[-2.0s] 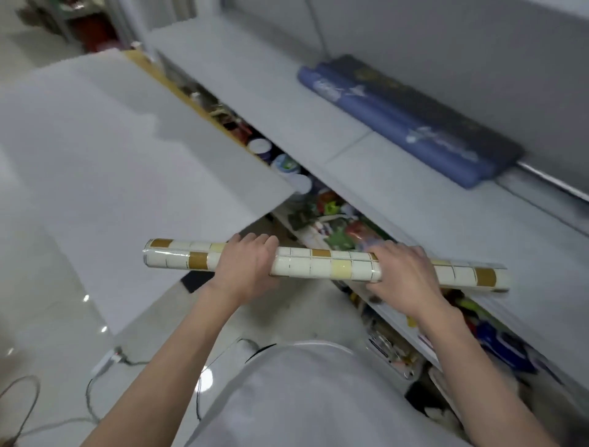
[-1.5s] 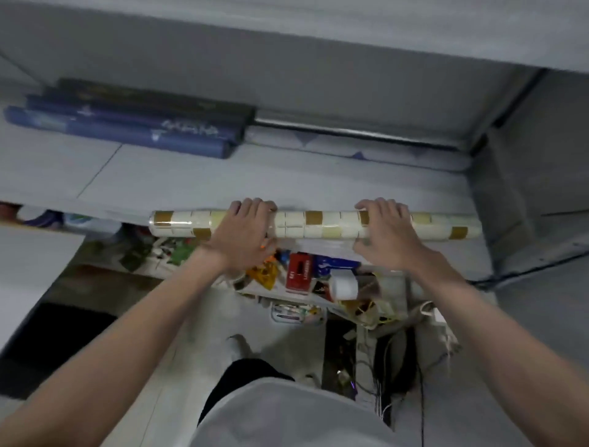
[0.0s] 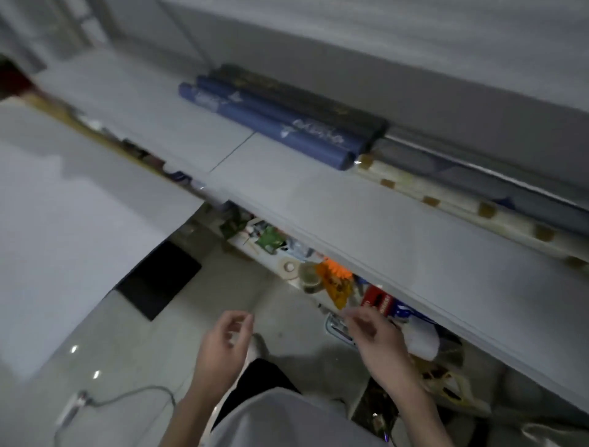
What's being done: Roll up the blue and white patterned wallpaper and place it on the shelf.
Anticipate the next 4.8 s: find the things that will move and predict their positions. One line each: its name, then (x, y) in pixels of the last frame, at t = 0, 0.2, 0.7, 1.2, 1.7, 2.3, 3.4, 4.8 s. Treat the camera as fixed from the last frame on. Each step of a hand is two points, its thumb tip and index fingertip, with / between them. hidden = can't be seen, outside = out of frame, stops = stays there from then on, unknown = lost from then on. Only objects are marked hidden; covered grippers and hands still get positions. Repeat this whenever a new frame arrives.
blue and white patterned wallpaper: (72, 221) (72, 221) (72, 221) (72, 221) (15, 202) outside (19, 217) (22, 215)
left hand: (251, 320)/(255, 321) (182, 320)/(186, 319) (59, 323)/(67, 323) (45, 245)/(53, 247) (99, 298)/(84, 294) (76, 289)/(64, 277) (67, 276)/(57, 280) (67, 271)/(52, 268)
right hand: (346, 320)/(343, 312) (286, 311)/(284, 305) (113, 237)/(110, 235) (136, 219)/(136, 220) (140, 251)/(138, 243) (113, 228)/(113, 226) (123, 230)/(125, 223) (116, 224)/(115, 214)

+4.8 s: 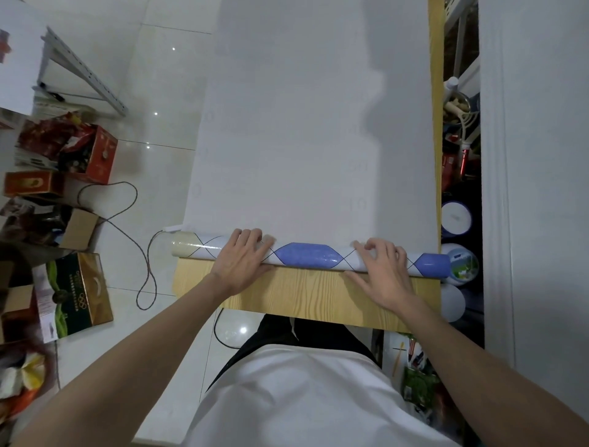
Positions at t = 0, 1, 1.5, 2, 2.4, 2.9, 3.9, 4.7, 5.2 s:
left hand: (272, 265)/(266, 241) (275, 251)/(267, 238) (274, 260)/(268, 236) (274, 254)/(262, 235) (272, 252)/(264, 230) (274, 247)/(265, 238) (274, 247)/(263, 231) (276, 252)/(264, 227) (274, 249)/(265, 224)
right hand: (348, 270)/(358, 246) (356, 255)/(366, 245) (357, 262)/(369, 244) (356, 260)/(365, 242) (360, 258)/(371, 239) (362, 256)/(372, 242) (361, 263)/(375, 245) (360, 253)/(366, 237) (361, 261)/(375, 241)

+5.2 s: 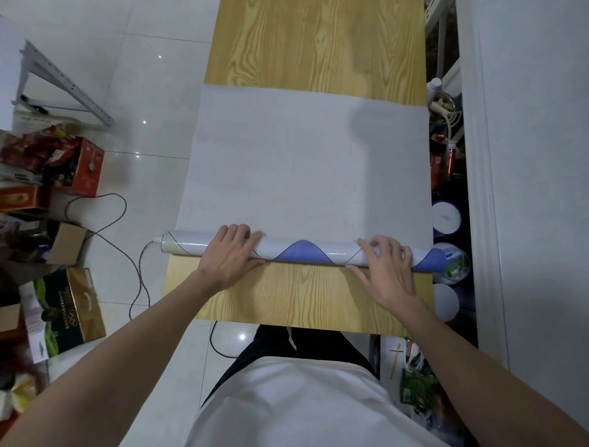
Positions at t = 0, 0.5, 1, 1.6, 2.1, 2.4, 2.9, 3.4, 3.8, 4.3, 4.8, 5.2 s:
blue and white patterned wallpaper: (304, 251) (305, 254) (305, 253) (303, 253) (304, 253) (304, 253) (304, 249) (309, 237) (305, 250) (281, 335) outside outside
left hand: (264, 258)/(254, 233) (265, 253)/(255, 239) (268, 263)/(254, 238) (262, 251)/(253, 237) (265, 253)/(255, 240) (267, 257)/(255, 241) (267, 257)/(258, 236) (261, 249)/(262, 227) (250, 271)/(250, 249) (210, 336)/(222, 315) (241, 437)/(273, 422) outside
right hand: (352, 266)/(365, 245) (354, 258)/(363, 243) (351, 264)/(361, 243) (358, 255)/(364, 237) (354, 260)/(361, 240) (355, 258)/(363, 242) (348, 259)/(356, 239) (344, 251)/(343, 226) (338, 257)/(338, 242) (327, 358)/(326, 335) outside outside

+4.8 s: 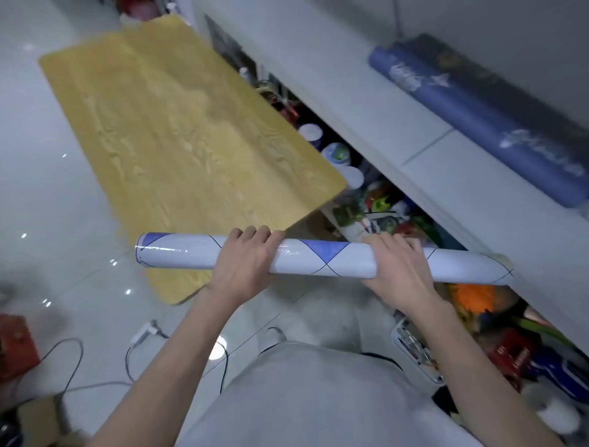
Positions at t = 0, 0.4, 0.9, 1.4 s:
blue and white patterned wallpaper: (324, 258) (568, 357) outside outside
left hand: (264, 271)/(274, 245) (493, 343)/(507, 306) outside outside
right hand: (367, 277)/(368, 251) outside outside outside

